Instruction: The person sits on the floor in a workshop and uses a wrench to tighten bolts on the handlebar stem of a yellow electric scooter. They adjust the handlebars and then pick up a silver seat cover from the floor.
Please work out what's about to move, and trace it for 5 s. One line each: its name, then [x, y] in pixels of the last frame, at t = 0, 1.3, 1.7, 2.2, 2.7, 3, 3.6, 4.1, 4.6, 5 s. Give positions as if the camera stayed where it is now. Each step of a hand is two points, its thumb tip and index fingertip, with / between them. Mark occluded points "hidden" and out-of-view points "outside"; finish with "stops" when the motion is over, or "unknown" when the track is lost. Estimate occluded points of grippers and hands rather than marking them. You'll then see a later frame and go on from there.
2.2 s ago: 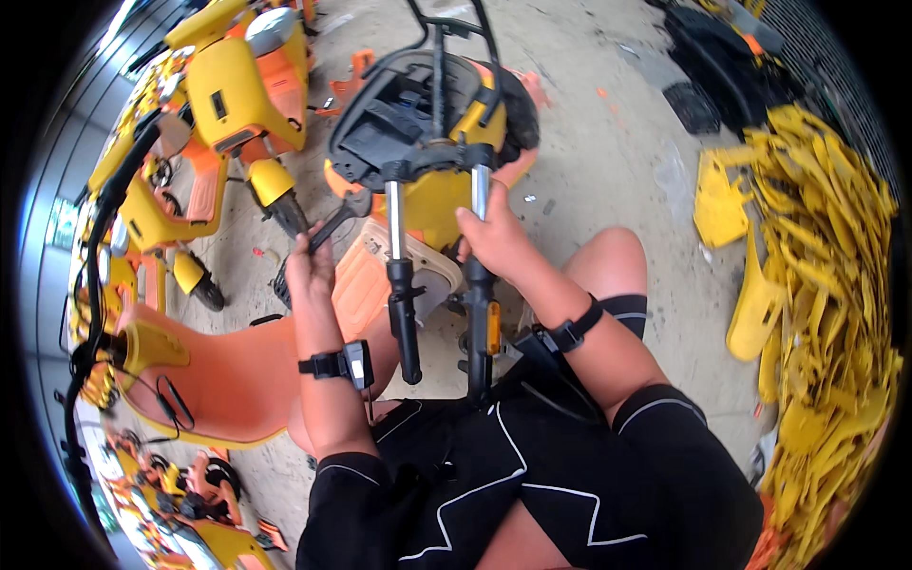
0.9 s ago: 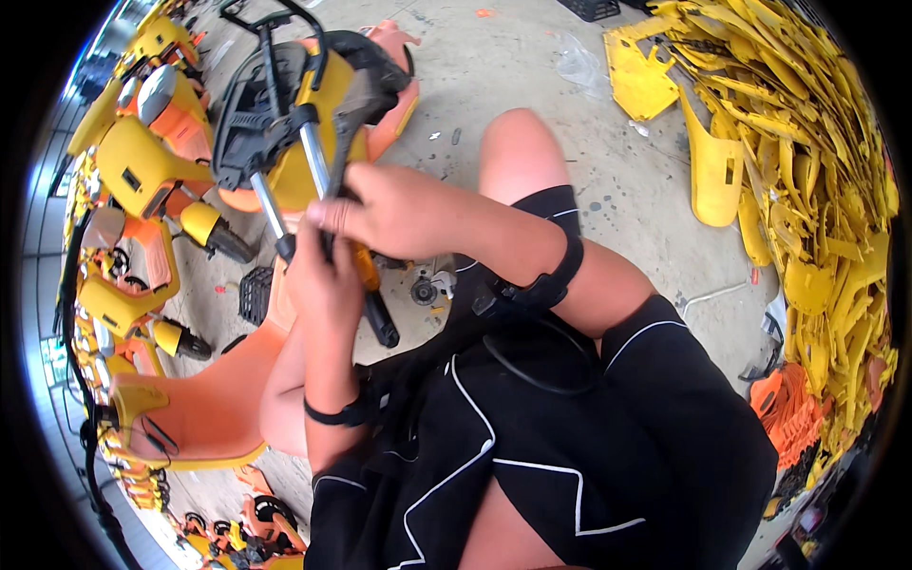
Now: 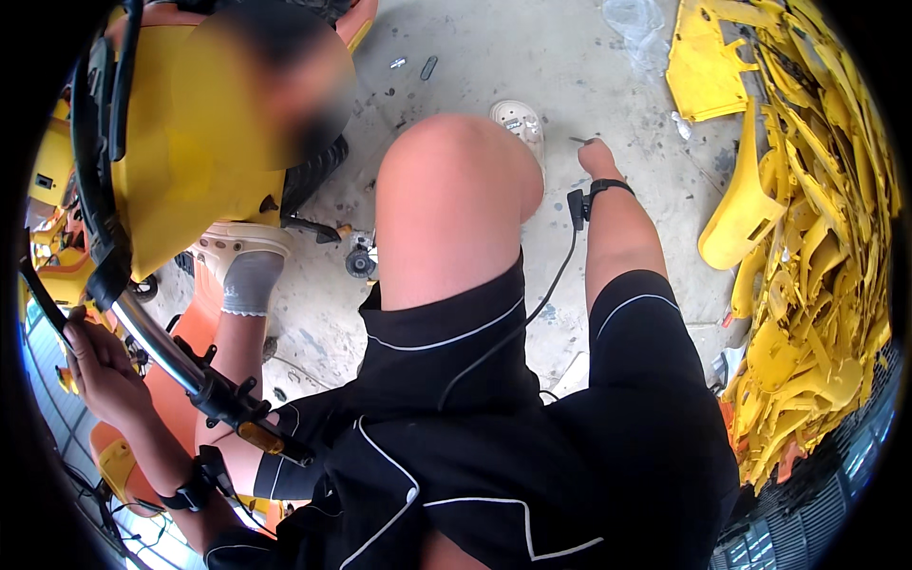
small dark adjustable wrench: [46, 302] [370, 417] [368, 388] [372, 380] stops
left hand: [74, 330]/[87, 307] [381, 380]/[374, 381] [385, 369]/[376, 372] [379, 370]/[371, 372] [386, 361]/[374, 367] [393, 356]/[379, 363] [405, 350]/[387, 361] [425, 358]/[404, 368] stops

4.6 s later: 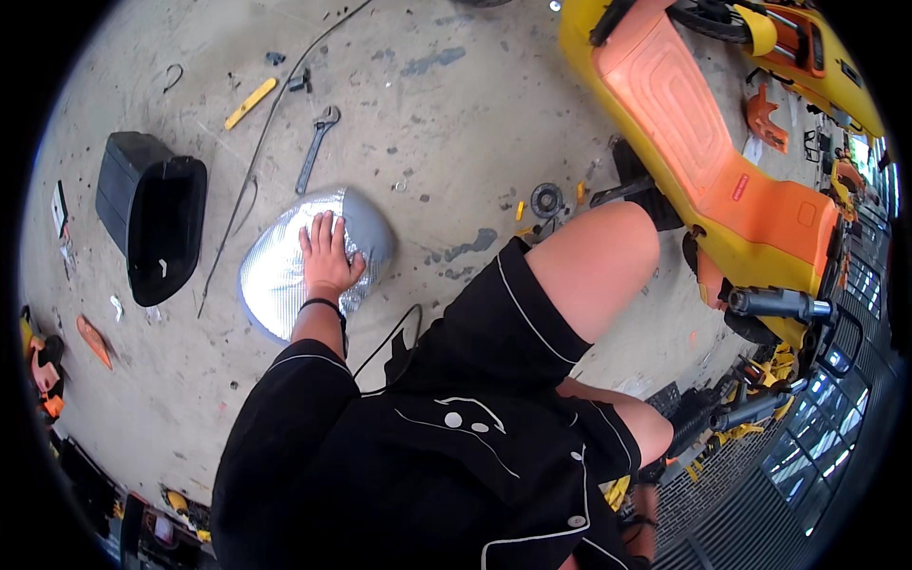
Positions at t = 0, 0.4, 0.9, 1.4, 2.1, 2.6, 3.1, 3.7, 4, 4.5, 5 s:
silver-covered scooter seat: [314, 264] [314, 264] [314, 264] [314, 264] [314, 264] [314, 264] [314, 264] [309, 268] [303, 290] [392, 246] [420, 239]
left hand: [356, 255]/[338, 218] [355, 256]/[338, 220] [352, 252]/[332, 217] [343, 237]/[329, 205] [304, 297]/[304, 263] [280, 302]/[274, 276] [252, 308]/[238, 311] [270, 308]/[271, 297] [267, 306]/[230, 303] [422, 346]/[365, 299] [138, 261]/[124, 261]
right hand: [642, 486]/[644, 485] [702, 363]/[703, 362] [606, 377]/[600, 376] [572, 374]/[576, 368] [562, 366]/[562, 367] [563, 362]/[562, 367] [566, 337]/[564, 338] [621, 394]/[619, 386] [627, 432]/[622, 420] [406, 314]/[464, 272] [424, 297]/[492, 256]

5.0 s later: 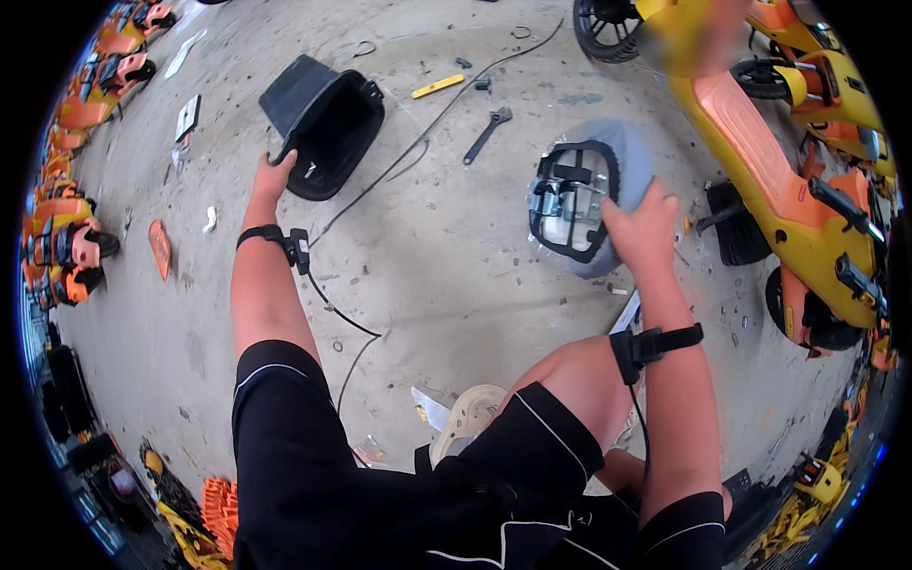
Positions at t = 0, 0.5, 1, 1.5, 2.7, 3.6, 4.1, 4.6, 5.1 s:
silver-covered scooter seat: [589, 197] [624, 212] [730, 302] [742, 280] [589, 243] [622, 235] [647, 241] stops
black plastic storage bin: [323, 125] [437, 179] [543, 239] [621, 298] stops
left hand: [296, 151]/[271, 154] [434, 188]/[419, 202] [640, 278]/[630, 274] [733, 376]/[750, 309] [461, 275]/[478, 253] [581, 227]/[560, 233] [555, 247]/[537, 249] [396, 240]/[408, 206] [257, 33]/[277, 27]
right hand: [611, 202]/[656, 184] [665, 225]/[686, 217] [769, 316]/[791, 301] [775, 291]/[792, 264] [665, 238]/[666, 235] [741, 316]/[726, 314] [778, 331]/[758, 328] [752, 524]/[741, 524] outside

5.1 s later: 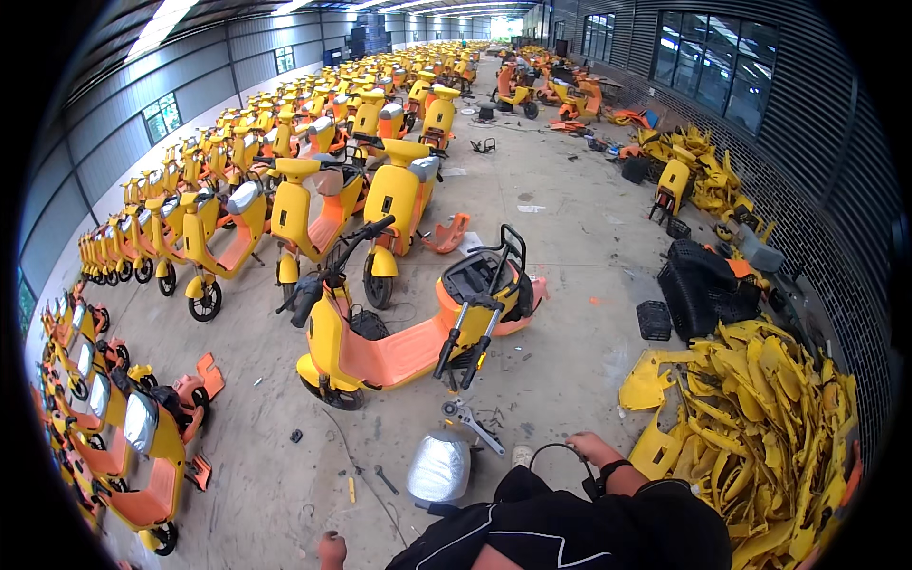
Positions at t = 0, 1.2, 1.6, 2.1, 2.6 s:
left hand: [341, 539]/[337, 534] [419, 562]/[404, 549] [360, 370]/[349, 349] [350, 444]/[351, 442] [330, 400]/[324, 402]
right hand: [568, 441]/[571, 445] [607, 442]/[608, 446] [606, 459]/[604, 459] [573, 412]/[576, 417] [547, 310]/[551, 313]

